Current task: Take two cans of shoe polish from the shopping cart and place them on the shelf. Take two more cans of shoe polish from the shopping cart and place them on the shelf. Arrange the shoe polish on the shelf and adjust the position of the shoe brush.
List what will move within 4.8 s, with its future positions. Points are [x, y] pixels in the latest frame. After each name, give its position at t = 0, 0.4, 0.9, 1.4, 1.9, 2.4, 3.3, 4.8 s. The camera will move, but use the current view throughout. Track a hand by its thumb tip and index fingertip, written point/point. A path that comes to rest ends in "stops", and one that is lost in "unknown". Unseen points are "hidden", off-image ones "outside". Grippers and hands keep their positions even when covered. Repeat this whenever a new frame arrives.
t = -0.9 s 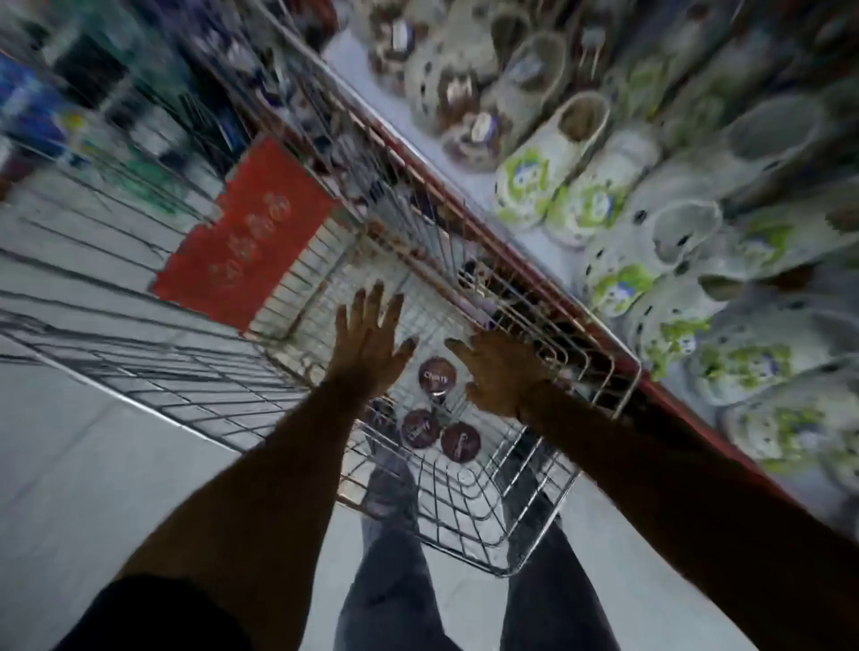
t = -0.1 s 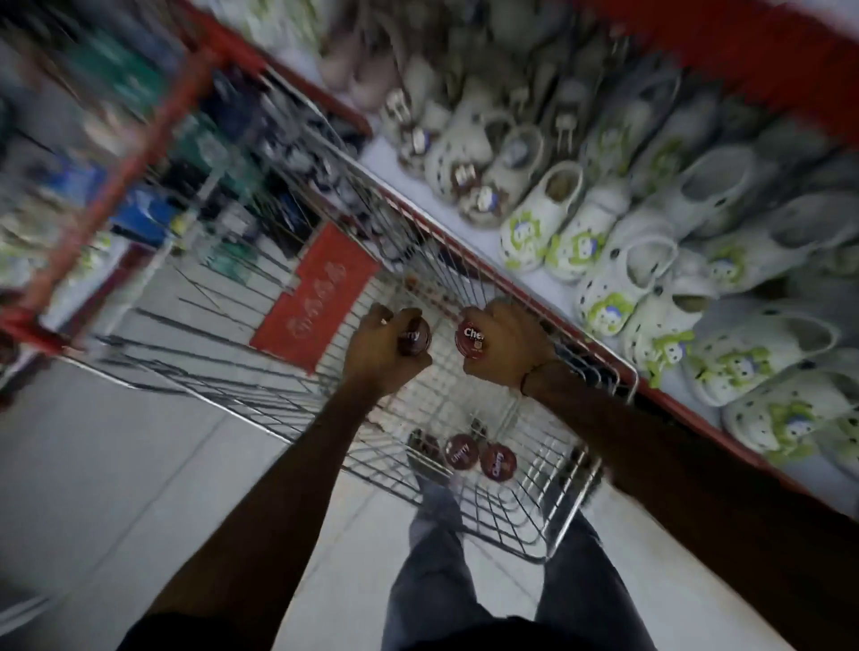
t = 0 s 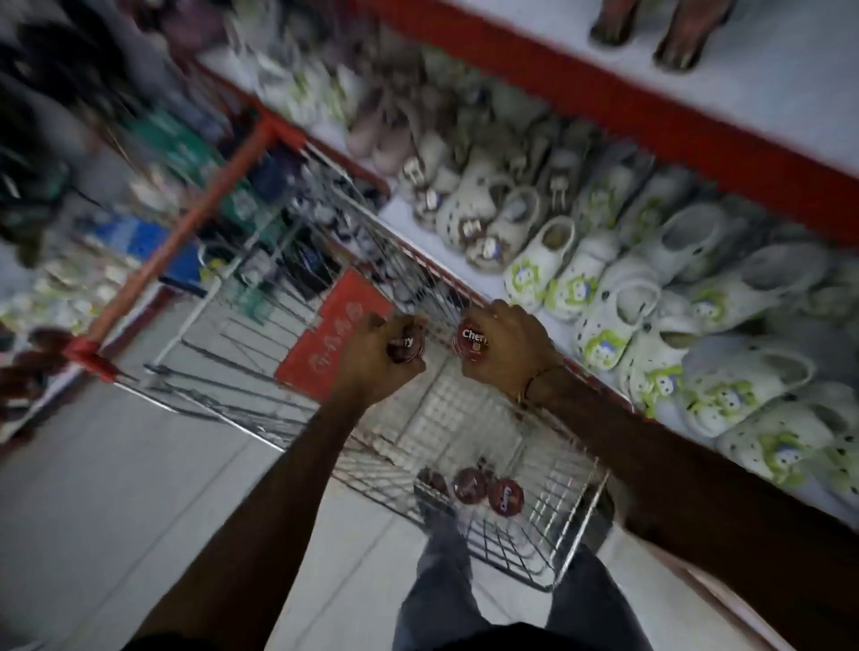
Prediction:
round dark red shoe polish tin: [405, 344] [484, 173] [800, 111] [837, 48] outside stops
round dark red shoe polish tin: [471, 340] [630, 124] outside outside outside outside stops
round dark red shoe polish tin: [468, 486] [468, 486] [468, 486] [468, 486] [468, 486] [468, 486] [462, 438] outside
round dark red shoe polish tin: [505, 497] [505, 497] [505, 497] [505, 497] [505, 497] [505, 497] [498, 447] outside
left hand: [423, 360]/[407, 319] [532, 206]/[522, 116] outside outside outside [484, 335]/[487, 318] [471, 460]/[454, 417] outside
right hand: [461, 361]/[466, 310] [620, 160]/[657, 66] outside outside outside [545, 334]/[532, 316] [498, 464]/[504, 425] outside

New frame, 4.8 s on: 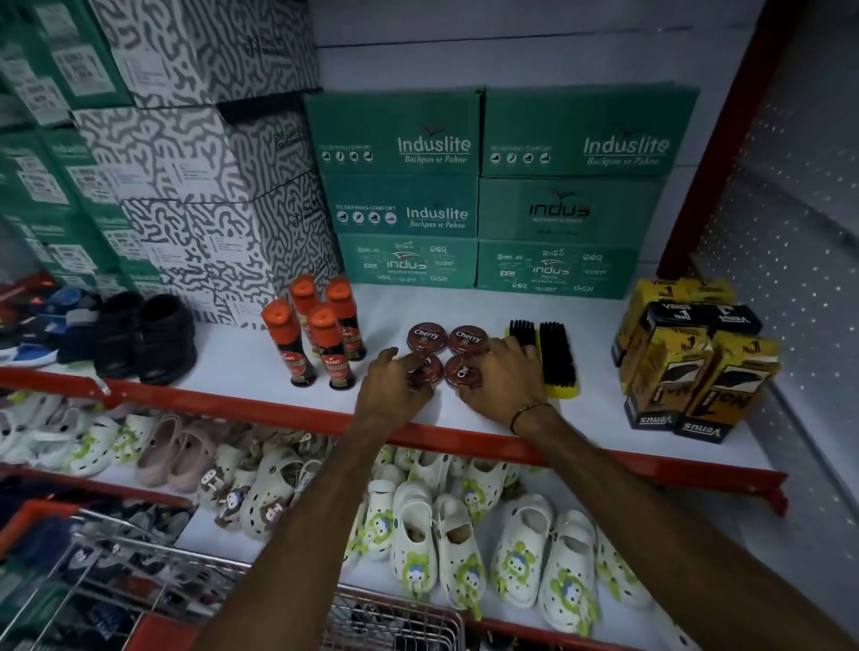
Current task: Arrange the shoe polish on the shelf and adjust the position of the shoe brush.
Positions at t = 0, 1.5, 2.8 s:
left hand: [428, 391]/[428, 365] [420, 359]/[427, 341] [524, 397]/[526, 340]
right hand: [461, 387]/[469, 369] [467, 358]/[466, 341] [563, 394]/[547, 352]

